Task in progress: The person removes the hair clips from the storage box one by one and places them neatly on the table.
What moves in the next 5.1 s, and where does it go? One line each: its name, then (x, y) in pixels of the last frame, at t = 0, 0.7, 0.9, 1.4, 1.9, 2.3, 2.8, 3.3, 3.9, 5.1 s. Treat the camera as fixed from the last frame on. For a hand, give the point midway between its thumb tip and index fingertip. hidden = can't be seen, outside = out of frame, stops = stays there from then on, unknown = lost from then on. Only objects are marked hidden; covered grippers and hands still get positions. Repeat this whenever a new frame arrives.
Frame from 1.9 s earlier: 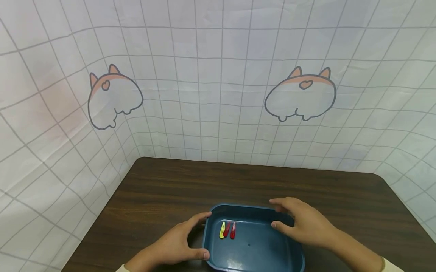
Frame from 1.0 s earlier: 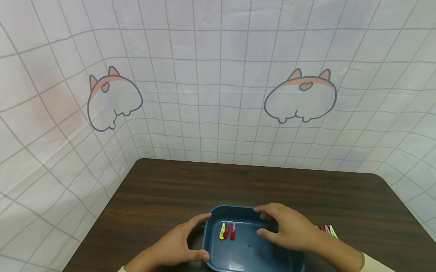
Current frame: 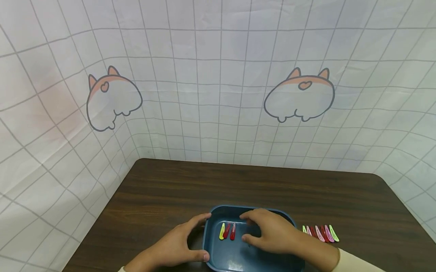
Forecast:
red snap hair clip: (233, 232) (233, 232) (233, 232) (233, 232) (233, 232) (233, 233) (235, 233) (238, 233) (249, 229) (266, 224)
right hand: (240, 224) (233, 226) (232, 226) (231, 227) (231, 229) (231, 230) (232, 230) (236, 229) (245, 225) (263, 221)

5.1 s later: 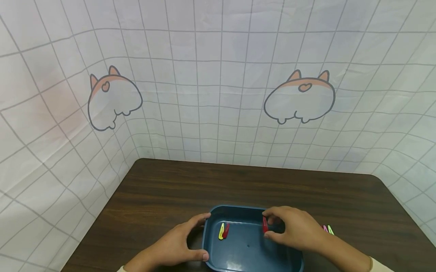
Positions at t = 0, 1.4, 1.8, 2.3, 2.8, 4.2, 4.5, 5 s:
red snap hair clip: (265, 225) (291, 225) (298, 226) (308, 224) (316, 224) (332, 226) (335, 227) (337, 228)
right hand: (261, 222) (285, 221) (293, 222) (303, 221) (310, 221) (324, 222) (327, 223) (329, 226)

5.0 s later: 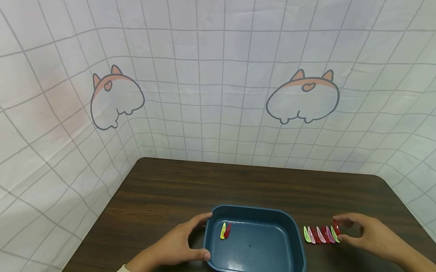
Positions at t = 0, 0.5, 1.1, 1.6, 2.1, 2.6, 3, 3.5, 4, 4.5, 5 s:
right hand: (329, 226) (331, 228) (333, 231) (332, 231) (332, 230) (323, 220) (313, 212) (300, 208) (287, 211) (272, 215) (263, 217)

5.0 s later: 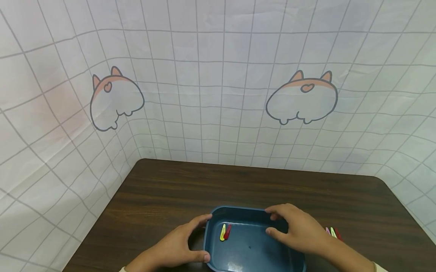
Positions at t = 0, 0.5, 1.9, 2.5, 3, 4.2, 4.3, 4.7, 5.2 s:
right hand: (263, 218) (252, 221) (231, 228) (228, 232) (227, 239) (231, 233) stops

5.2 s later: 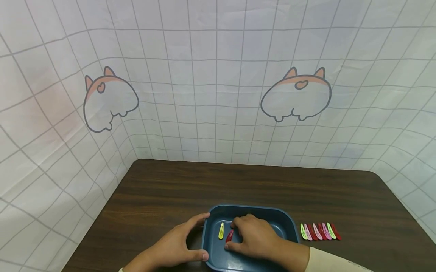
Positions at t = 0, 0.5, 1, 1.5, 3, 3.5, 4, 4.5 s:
red snap hair clip: (230, 236) (230, 235) (230, 236) (230, 236) (250, 232) (264, 228) (278, 223) (291, 220)
right hand: (228, 233) (228, 234) (226, 231) (227, 232) (245, 229) (259, 225) (273, 220) (285, 218)

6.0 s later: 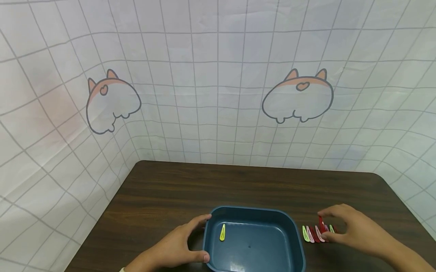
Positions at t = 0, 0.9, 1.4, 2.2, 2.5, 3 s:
red snap hair clip: (322, 225) (336, 226) (339, 226) (343, 232) stops
right hand: (315, 222) (327, 225) (331, 224) (334, 228) stops

